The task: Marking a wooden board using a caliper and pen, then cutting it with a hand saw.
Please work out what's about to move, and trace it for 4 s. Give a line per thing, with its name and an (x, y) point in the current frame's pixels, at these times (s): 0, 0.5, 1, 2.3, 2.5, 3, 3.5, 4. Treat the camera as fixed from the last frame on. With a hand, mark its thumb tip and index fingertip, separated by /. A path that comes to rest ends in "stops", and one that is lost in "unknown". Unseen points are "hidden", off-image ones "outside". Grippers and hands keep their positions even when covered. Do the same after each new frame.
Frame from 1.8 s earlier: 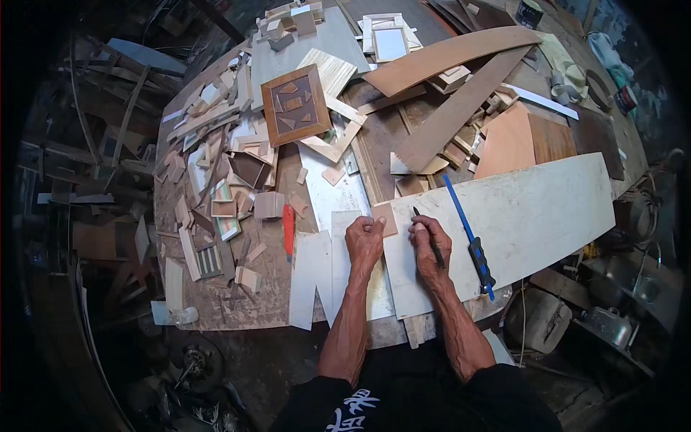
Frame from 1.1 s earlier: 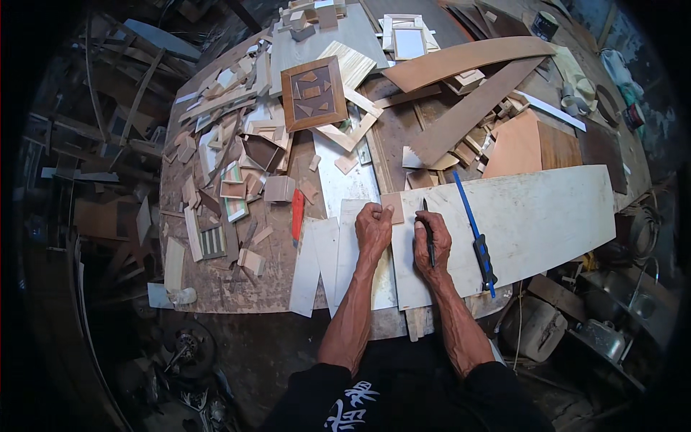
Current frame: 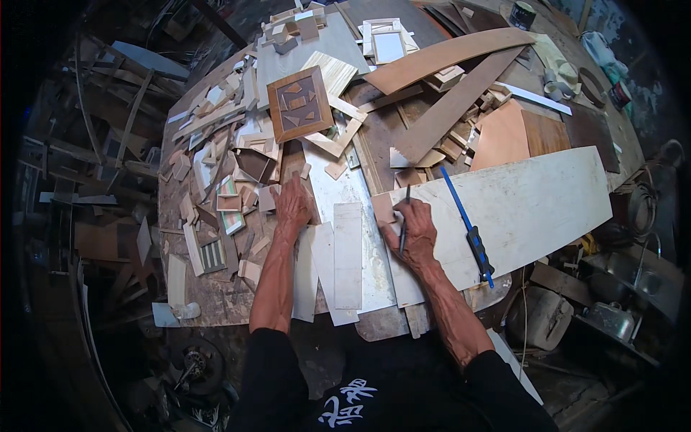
black pen: (405, 219) (409, 224) (419, 239) (422, 230) (428, 234) (404, 221) stops
larger brown wooden tile: (383, 207) (392, 209) (402, 222) (350, 195) stops
smaller brown wooden tile: hidden (344, 203) (347, 203) (379, 206) (386, 202) stops
left hand: (308, 197)/(296, 176) (354, 209)/(342, 192) (356, 208)/(340, 197) (390, 216)/(376, 193) (392, 212)/(379, 187) (385, 208)/(375, 198) stops
right hand: (387, 224)/(399, 211) (395, 226)/(402, 213) (404, 239)/(413, 228) (413, 224)/(417, 216) (420, 230)/(422, 219) (399, 218)/(397, 209) stops

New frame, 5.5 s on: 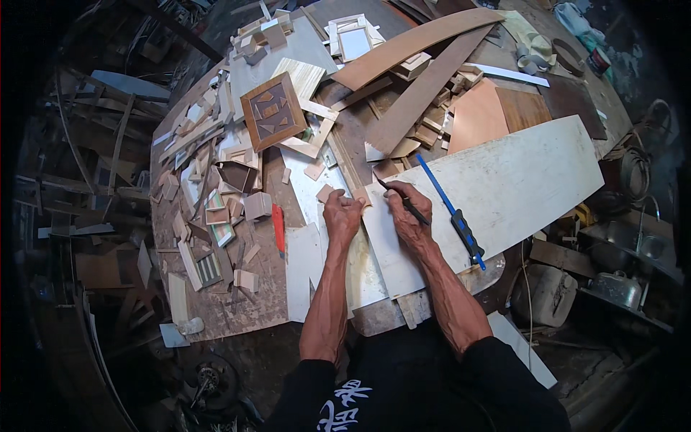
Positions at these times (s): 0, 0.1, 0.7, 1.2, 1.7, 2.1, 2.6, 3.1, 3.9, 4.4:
black pen: (404, 201) (415, 210) (437, 252) (426, 230) (413, 202) (398, 202) (398, 201) (390, 200) (419, 213) (457, 269)
smaller brown wooden tile: (361, 197) (361, 198) (369, 220) (359, 194) (358, 195) (359, 196) (361, 195) (362, 194) (358, 195) (377, 244)
left hand: (361, 201)/(347, 192) (358, 201)/(345, 196) (367, 221)/(362, 216) (357, 196)/(349, 191) (357, 197)/(349, 188) (358, 198)/(350, 195) (362, 198)/(352, 192) (360, 197)/(352, 188) (357, 199)/(350, 188) (377, 246)/(365, 238)
right hand: (392, 194)/(389, 188) (403, 201)/(400, 194) (427, 243)/(423, 234) (410, 223)/(410, 212) (399, 201)/(397, 193) (385, 196)/(382, 188) (385, 197)/(383, 191) (378, 196)/(378, 189) (404, 208)/(401, 202) (445, 261)/(440, 252)

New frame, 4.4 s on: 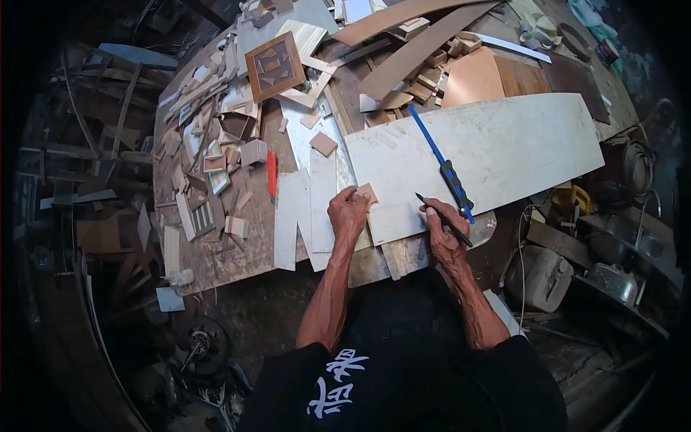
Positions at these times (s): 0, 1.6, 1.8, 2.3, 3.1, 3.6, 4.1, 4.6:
black pen: (445, 220) (405, 234) (403, 235) (408, 237) (410, 257) (411, 256) (426, 254) (420, 254)
smaller brown wooden tile: (367, 194) (379, 232) stops
left hand: (366, 195)/(356, 188) (381, 235)/(372, 228) (381, 235)/(371, 229) (379, 232)/(371, 227) (377, 233)/(376, 233) (376, 231)/(376, 233) (376, 232)/(371, 232) (377, 231)/(370, 230)
right hand: (432, 210)/(428, 201) (393, 243)/(389, 223) (391, 244)/(387, 225) (394, 242)/(393, 223) (398, 246)/(396, 239) (397, 246)/(397, 240) (414, 245)/(412, 239) (409, 247)/(407, 239)

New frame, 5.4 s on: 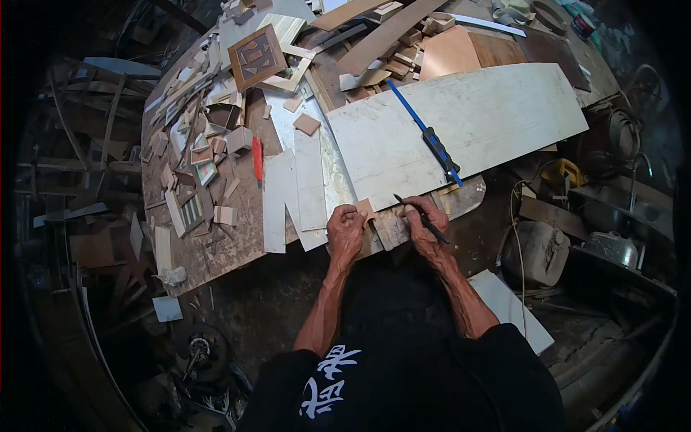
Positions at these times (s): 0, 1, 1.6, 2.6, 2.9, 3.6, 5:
black pen: (422, 219) (416, 192) (382, 145) (367, 128) (359, 133) (356, 127) (457, 171)
smaller brown wooden tile: (365, 208) (335, 123) (337, 124) (337, 126) (336, 127) (337, 131) (323, 120)
left hand: (364, 213)/(358, 210) (332, 127)/(326, 123) (334, 128)/(328, 124) (335, 130)/(327, 126) (334, 129)/(326, 127) (334, 130)/(324, 139) (332, 126)/(318, 114)
right hand: (409, 210)/(406, 204) (404, 181)/(400, 176) (372, 138)/(366, 133) (358, 120)/(357, 116) (351, 129)/(349, 123) (351, 126)/(347, 118) (446, 164)/(445, 159)

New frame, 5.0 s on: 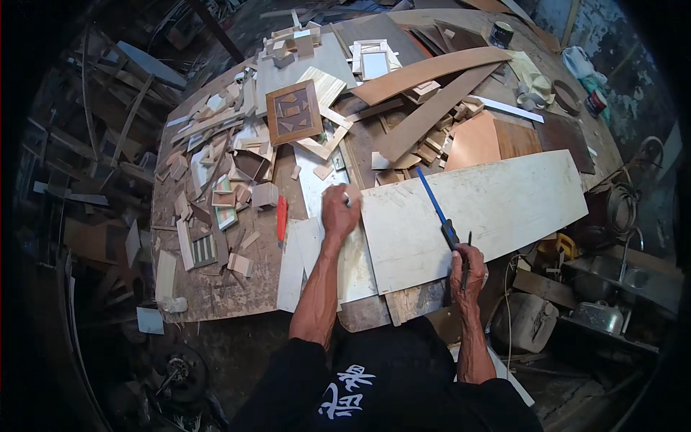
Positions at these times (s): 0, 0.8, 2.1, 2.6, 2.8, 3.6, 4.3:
black pen: (466, 261) (467, 258) (408, 308) (404, 303) (405, 303) (409, 302) (415, 309)
smaller brown wooden tile: (351, 194) (315, 191) stops
white rectangular straightedge strip: hidden (336, 247) (368, 247) stops
left hand: (358, 201)/(347, 186) (347, 240)/(315, 217) (365, 228)/(340, 212) (362, 228)/(340, 216) (365, 229)/(342, 215) (368, 227)/(350, 216) (368, 226)/(353, 220)
right hand: (458, 254)/(458, 249) (457, 257)/(464, 246) (396, 307)/(403, 302) (394, 302)/(401, 298) (395, 302)/(402, 298) (401, 301)/(404, 297) (409, 301)/(409, 295)

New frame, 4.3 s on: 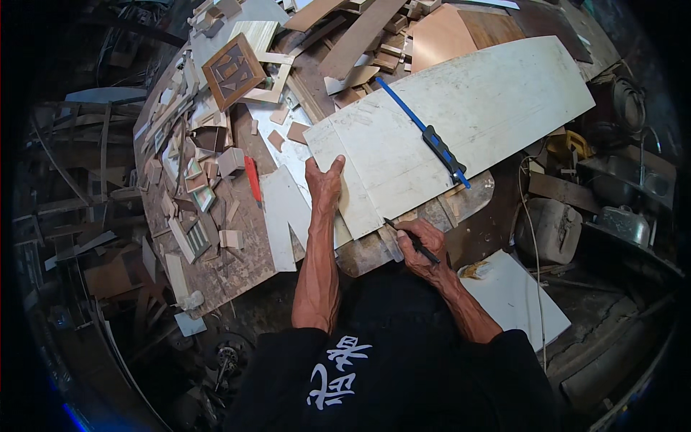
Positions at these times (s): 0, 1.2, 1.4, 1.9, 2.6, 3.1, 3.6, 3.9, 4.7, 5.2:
black pen: (412, 241) (351, 130) (354, 135) (386, 164) (434, 210) (428, 195) (414, 199) (415, 199) (420, 197) (424, 195)
white rectangular straightedge strip: (344, 180) (350, 180) (349, 181) (349, 178) (312, 194) (312, 194) (312, 195) (311, 196) (313, 190) (338, 180)
left hand: (341, 158)/(326, 156) (345, 159)/(332, 153) (346, 159)/(332, 154) (344, 157)/(332, 155) (299, 174)/(297, 171) (302, 176)/(290, 177) (303, 177)/(290, 178) (317, 179)/(290, 180) (319, 174)/(291, 177) (343, 157)/(315, 158)
right hand: (403, 233)/(402, 225) (343, 129)/(343, 123) (345, 136)/(345, 132) (402, 237)/(406, 236) (430, 204)/(422, 207) (429, 202)/(420, 201) (418, 204)/(408, 206) (417, 204)/(409, 205) (422, 202)/(413, 204) (427, 200)/(418, 203)

